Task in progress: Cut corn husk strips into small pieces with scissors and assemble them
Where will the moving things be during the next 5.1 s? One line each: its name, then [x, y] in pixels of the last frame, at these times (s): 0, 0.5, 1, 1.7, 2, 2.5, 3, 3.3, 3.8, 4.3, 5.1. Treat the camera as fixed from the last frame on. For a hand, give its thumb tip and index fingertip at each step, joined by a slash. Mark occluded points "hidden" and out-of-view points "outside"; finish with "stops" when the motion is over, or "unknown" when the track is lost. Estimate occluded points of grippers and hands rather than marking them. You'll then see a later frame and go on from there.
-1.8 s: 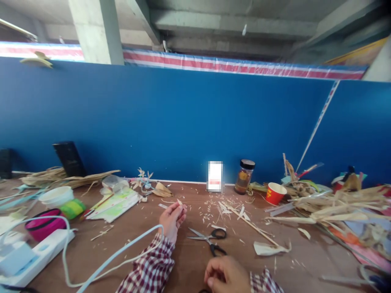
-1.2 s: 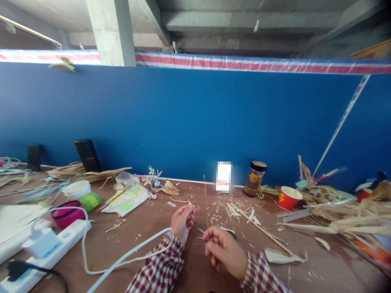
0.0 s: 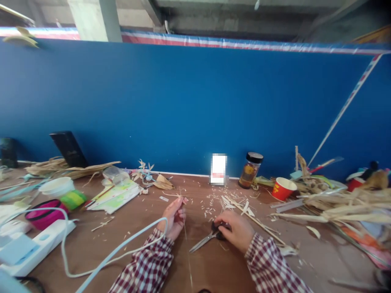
black-handled scissors: [212, 235] [213, 232] [209, 223] [239, 213] [242, 217] stops
thin wire stem: [186, 236] [187, 228] [187, 227] [195, 227] [214, 246] [219, 228] [208, 222] [207, 222] [207, 224] [207, 228] [210, 246]
small corn husk piece: [180, 196] [182, 197] [182, 196] [192, 202] [213, 228] [200, 210] [198, 209] [198, 208] [199, 210] [203, 213] [204, 211]
left hand: [183, 199]/[183, 199] [184, 202]/[185, 201] [184, 202]/[183, 201] [196, 208]/[195, 209] [215, 231]/[214, 236] [203, 215]/[202, 216] [201, 212]/[200, 210] [201, 212]/[200, 211] [202, 214]/[200, 210] [204, 215]/[204, 213] [207, 217]/[205, 212]
right hand: [219, 227]/[215, 224] [223, 239]/[218, 235] [219, 231]/[218, 230] [240, 214]/[240, 213] [217, 214]/[209, 217] [219, 211]/[216, 216] [209, 220]/[209, 226] [209, 222]/[208, 227] [208, 222]/[207, 227] [207, 223]/[206, 228] [205, 223]/[207, 230]

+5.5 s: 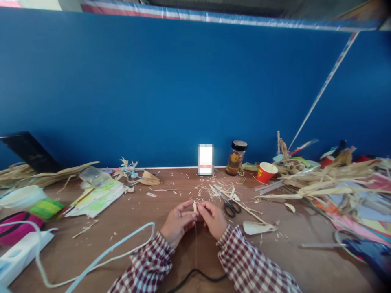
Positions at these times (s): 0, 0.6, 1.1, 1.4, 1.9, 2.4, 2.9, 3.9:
thin wire stem: [196, 236] [198, 240] [198, 240] [199, 240] [199, 239] [199, 239] [196, 237] [190, 211]
small corn husk piece: [195, 208] [197, 208] [199, 207] [199, 208] [198, 208] [198, 207] [204, 207] [208, 211]
left hand: [198, 213]/[193, 201] [200, 216]/[195, 206] [202, 219]/[197, 207] [202, 220]/[197, 210] [202, 218]/[198, 207] [201, 218]/[197, 208] [197, 214]/[194, 206] [192, 201]/[188, 197]
right hand: [198, 206]/[196, 211] [197, 210]/[197, 216] [198, 209]/[198, 213] [198, 210]/[198, 214] [200, 206]/[198, 214] [200, 208]/[198, 214] [205, 206]/[205, 213] [211, 245]/[208, 244]

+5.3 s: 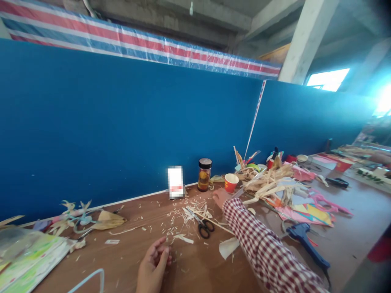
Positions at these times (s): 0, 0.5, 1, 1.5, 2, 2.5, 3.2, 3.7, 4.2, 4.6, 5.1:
thin wire stem: [167, 247] [167, 247] [161, 257] [154, 243] [136, 251] [133, 250] [160, 258] [164, 251] [164, 256] [170, 248] [162, 254]
long narrow corn husk strip: [213, 194] [213, 191] [166, 249] [167, 238] [152, 257] [147, 238] [169, 271] [173, 266] [172, 271] [176, 264] [171, 274]
left hand: [170, 248]/[166, 238] [169, 247]/[166, 238] [165, 253]/[167, 250] [153, 237]/[156, 228] [136, 238]/[135, 246] [134, 239]/[138, 236] [161, 246]/[161, 254] [161, 246]/[164, 240] [163, 242]/[162, 250] [164, 254]/[167, 238] [160, 243]/[162, 248]
right hand: [212, 193]/[212, 189] [215, 189]/[214, 191] [168, 252]/[170, 248] [181, 233]/[182, 232] [166, 258]/[163, 263] [184, 228]/[181, 235] [163, 262]/[163, 277] [170, 250]/[167, 266] [167, 254]/[167, 272] [172, 246]/[170, 261] [165, 257]/[161, 274]

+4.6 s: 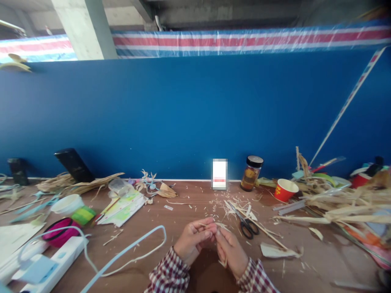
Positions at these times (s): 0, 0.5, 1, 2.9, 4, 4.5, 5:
thin wire stem: [214, 230] [207, 232] [199, 231] [195, 228] [206, 229] [201, 234] [196, 232]
long narrow corn husk strip: [220, 246] [214, 252] [204, 242] [199, 248] [213, 255] [210, 261] [207, 257]
left hand: [211, 232]/[212, 220] [206, 222]/[207, 227] [201, 218]/[197, 226] [197, 217]/[191, 220] [206, 226]/[204, 219] [202, 220]/[200, 227] [197, 217]/[192, 221]
right hand: [215, 229]/[213, 241] [210, 235]/[205, 248] [205, 240]/[199, 253] [211, 234]/[211, 226] [209, 233]/[209, 238] [204, 248]/[203, 247] [203, 253]/[202, 253]

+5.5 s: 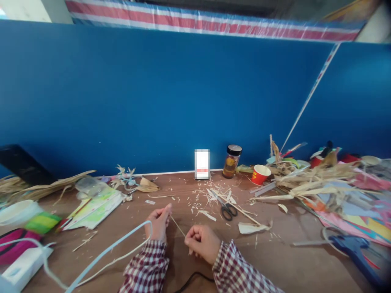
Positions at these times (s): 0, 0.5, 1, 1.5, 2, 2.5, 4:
thin wire stem: [175, 224] [177, 227] [177, 227] [181, 224] [178, 227] [179, 227] [184, 234]
long narrow corn husk strip: [183, 234] [182, 239] [183, 237] [186, 234] [184, 236] [184, 236] [181, 226]
left hand: [172, 205]/[168, 211] [174, 206]/[171, 213] [170, 203]/[167, 212] [173, 206]/[174, 203] [173, 204]/[170, 211] [174, 207]/[173, 215] [183, 210]/[181, 214]
right hand: [186, 240]/[186, 242] [184, 246]/[188, 248] [185, 244]/[187, 247] [186, 239]/[188, 243] [187, 243]/[188, 247] [184, 245]/[185, 247] [196, 224]/[195, 220]

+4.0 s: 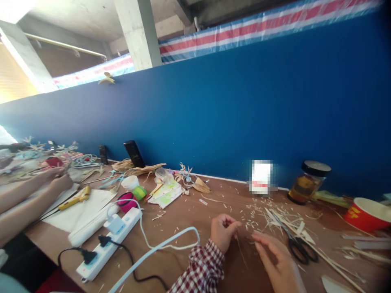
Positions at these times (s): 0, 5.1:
right hand: [257, 245]/[253, 238] outside

